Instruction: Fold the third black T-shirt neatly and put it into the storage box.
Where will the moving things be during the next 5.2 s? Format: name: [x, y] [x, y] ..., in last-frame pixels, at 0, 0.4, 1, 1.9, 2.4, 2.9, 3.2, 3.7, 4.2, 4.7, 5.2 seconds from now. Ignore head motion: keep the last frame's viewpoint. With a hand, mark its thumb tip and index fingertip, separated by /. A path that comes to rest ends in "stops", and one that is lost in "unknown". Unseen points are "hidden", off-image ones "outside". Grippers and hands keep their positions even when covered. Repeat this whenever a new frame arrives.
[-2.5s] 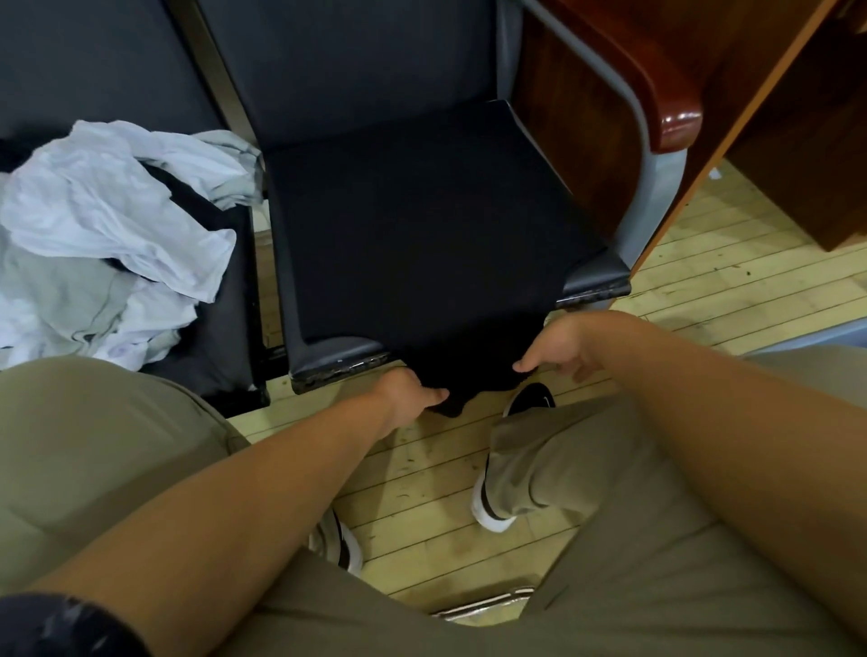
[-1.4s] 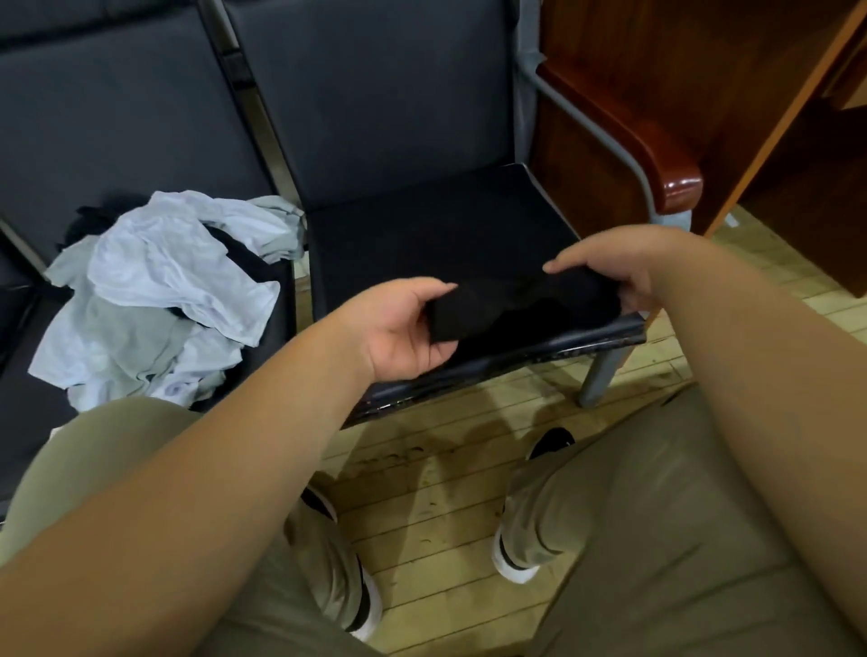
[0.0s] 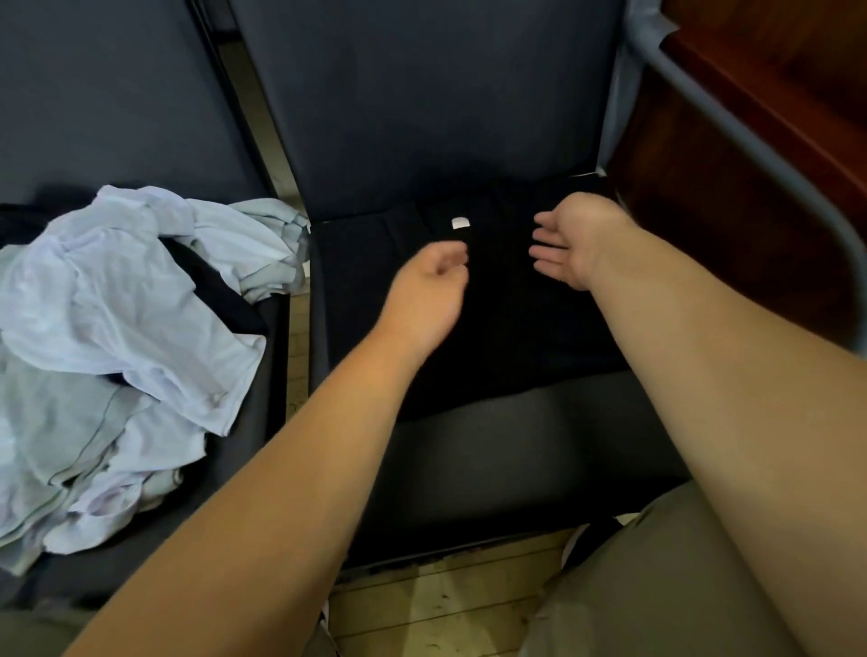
black T-shirt: [490, 305] [490, 305] [490, 305] [490, 305] [490, 305] [490, 305] [424, 265] [441, 259] [463, 304] [510, 284] [503, 293]
left hand: [462, 268]/[467, 249] [564, 348]/[545, 307] [564, 351]/[549, 311] [359, 362]/[338, 380] [331, 388]/[327, 367] [353, 396]/[328, 406] [332, 394]/[313, 402] [334, 388]/[327, 394] [360, 364]/[360, 358] [493, 342]/[489, 326] [499, 371]/[494, 322]
right hand: [555, 227]/[541, 225] [621, 275]/[631, 269] [661, 284]/[684, 239] [400, 331]/[410, 328] [411, 324]/[418, 329] [376, 294]/[377, 306] [310, 270]/[331, 252] [315, 232]/[323, 230] [389, 174]/[385, 174] [471, 178]/[469, 176] [495, 185]/[488, 179]

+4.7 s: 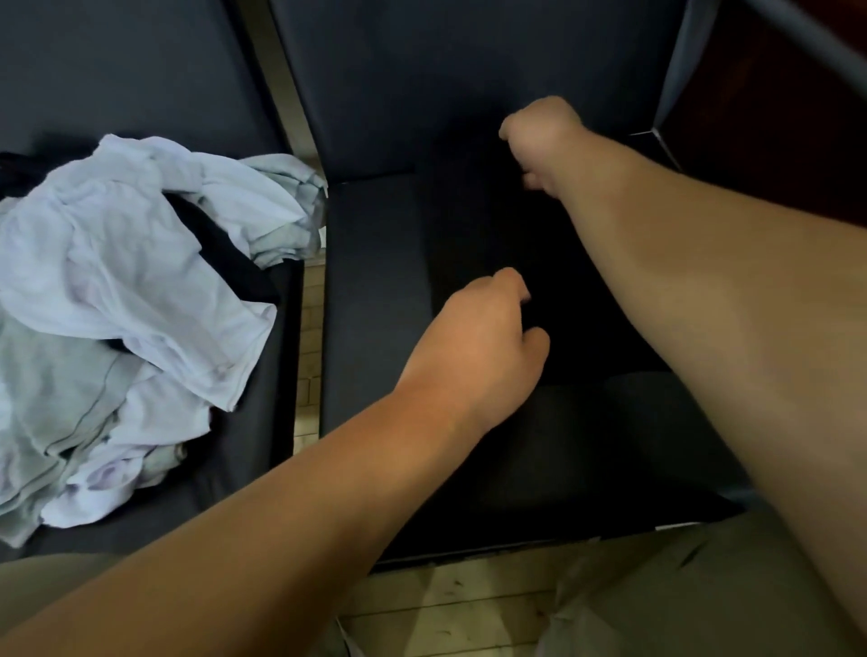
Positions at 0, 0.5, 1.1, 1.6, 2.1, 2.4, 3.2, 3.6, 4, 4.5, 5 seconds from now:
black T-shirt: [549, 257] [541, 266] [483, 300] [475, 291] [458, 265] [442, 283] [413, 288] [413, 289] [466, 318] [491, 337] [478, 307]
left hand: [535, 320]/[530, 301] [538, 354]/[532, 298] [418, 347]/[416, 318] [589, 478]/[578, 423] [501, 374]/[560, 356] [413, 322]/[433, 343] [347, 345]/[323, 343] [351, 356]/[327, 339] [423, 426]/[397, 388] [441, 393]/[449, 400] [425, 275]/[418, 258]
right hand: [510, 133]/[508, 132] [538, 142]/[530, 135] [540, 180]/[530, 189] [596, 232]/[628, 197] [550, 194]/[550, 190] [498, 162]/[485, 149] unknown

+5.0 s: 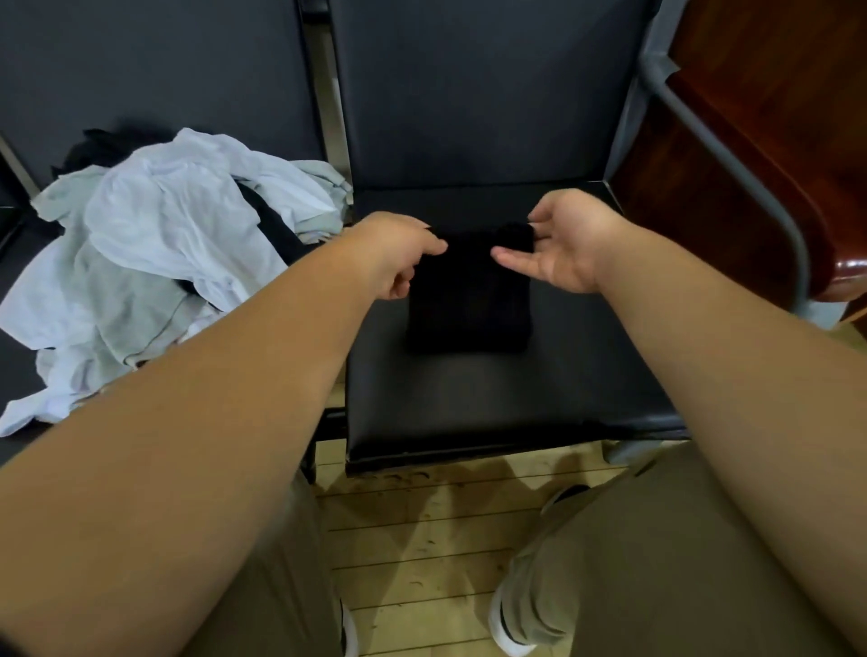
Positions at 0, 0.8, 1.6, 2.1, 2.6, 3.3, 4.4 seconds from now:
black T-shirt: [469, 291] [468, 296] [481, 248] [540, 265] [860, 284] outside outside
left hand: [441, 249]/[436, 239] [452, 274]/[419, 279] [459, 231]/[446, 226] [499, 205]/[494, 205] [837, 187]/[784, 190] outside outside
right hand: [528, 231]/[513, 231] [505, 258]/[518, 267] [517, 196]/[525, 206] [631, 205]/[639, 220] outside outside outside

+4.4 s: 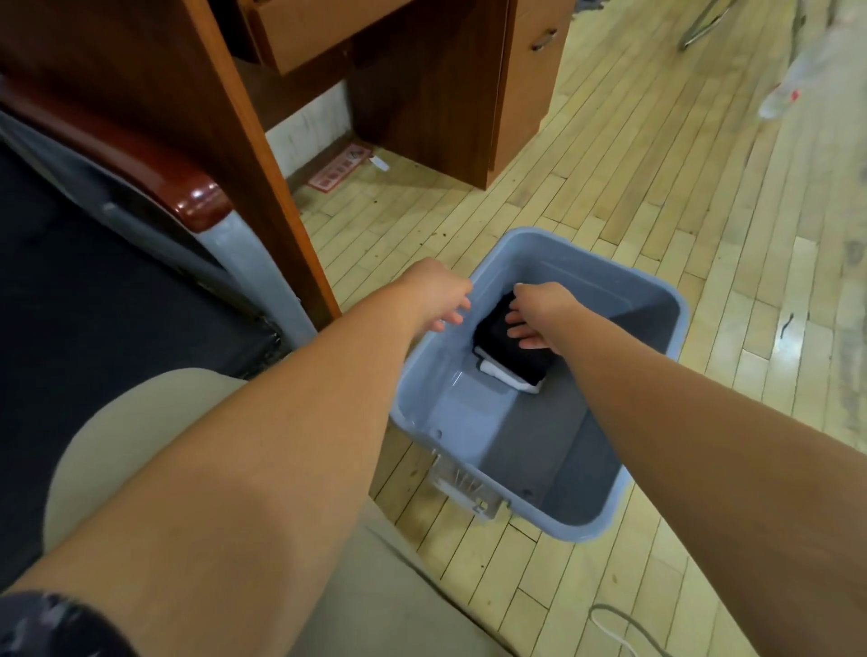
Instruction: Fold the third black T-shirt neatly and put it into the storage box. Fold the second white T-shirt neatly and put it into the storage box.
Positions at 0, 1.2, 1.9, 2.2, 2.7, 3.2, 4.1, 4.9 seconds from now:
left hand: [461, 290]/[463, 294] outside outside outside outside outside outside unknown
right hand: [520, 291]/[509, 313] outside outside outside outside outside outside outside

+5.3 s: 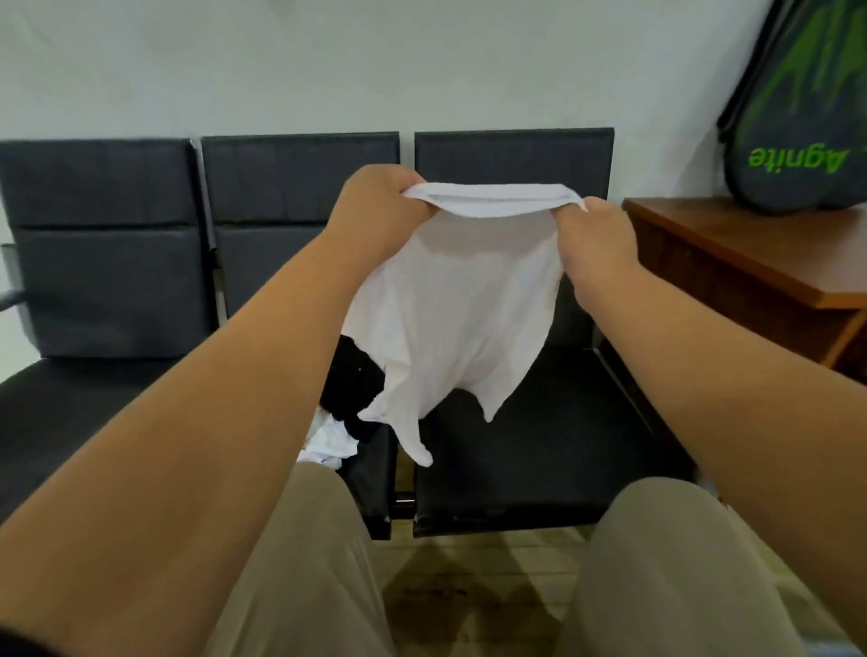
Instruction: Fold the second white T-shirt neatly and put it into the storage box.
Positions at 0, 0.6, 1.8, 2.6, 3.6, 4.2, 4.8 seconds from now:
white T-shirt: [461, 298] [542, 353] [526, 418] [527, 431] [514, 468] stops
left hand: [428, 201]/[431, 208] [401, 256]/[383, 272] [424, 248]/[423, 251] [420, 305]/[424, 316] [436, 380]/[438, 368] [494, 395]/[487, 378] [485, 409]/[465, 387]
right hand: [566, 208]/[553, 218] [707, 192]/[690, 209] [682, 236]/[680, 265] [636, 309]/[632, 307] [578, 377]/[584, 365] [522, 395]/[529, 380] [534, 400]/[551, 389]

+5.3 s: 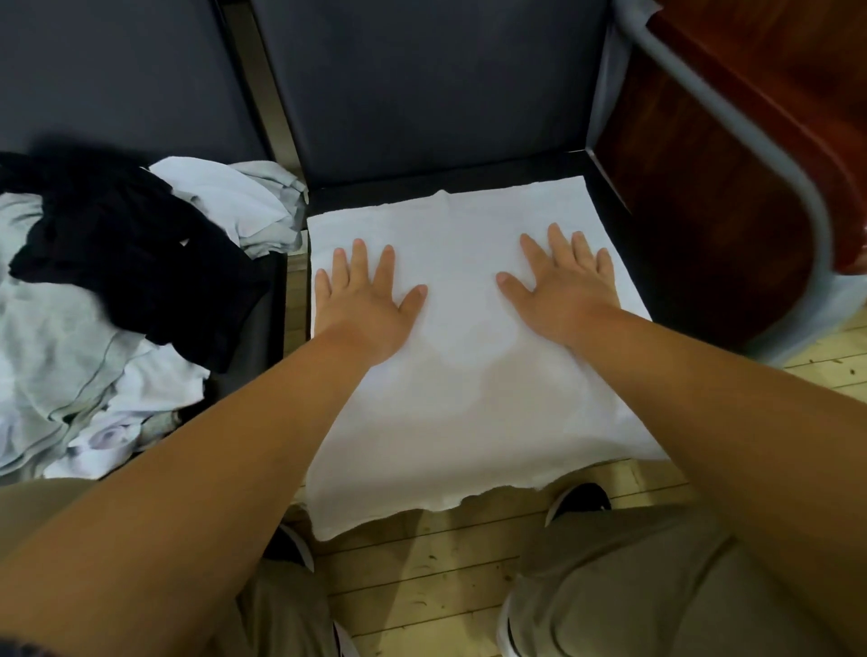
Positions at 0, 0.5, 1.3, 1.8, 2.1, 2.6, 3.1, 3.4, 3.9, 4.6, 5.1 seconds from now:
white T-shirt: [467, 345] [468, 331] [478, 339] [478, 339] [478, 339] [482, 334] [486, 347] [482, 370] [487, 338] [472, 257] [457, 276]
left hand: [417, 285]/[383, 244] [414, 249]/[383, 214] [424, 300]/[414, 297] [469, 574]/[431, 571] [446, 538]/[419, 502] [443, 520]/[419, 520] [467, 559]/[459, 518] [482, 593]/[481, 558] [466, 431]/[491, 424] [394, 158]/[410, 172] [392, 166]/[384, 167]
right hand: [505, 273]/[530, 232] [498, 237]/[522, 204] [559, 284]/[556, 301] [636, 493]/[618, 516] [590, 503]/[600, 482] [571, 489]/[577, 469] [575, 526]/[584, 487] [593, 547]/[595, 521] [623, 418]/[632, 424] [533, 135]/[534, 134] [506, 149]/[509, 151]

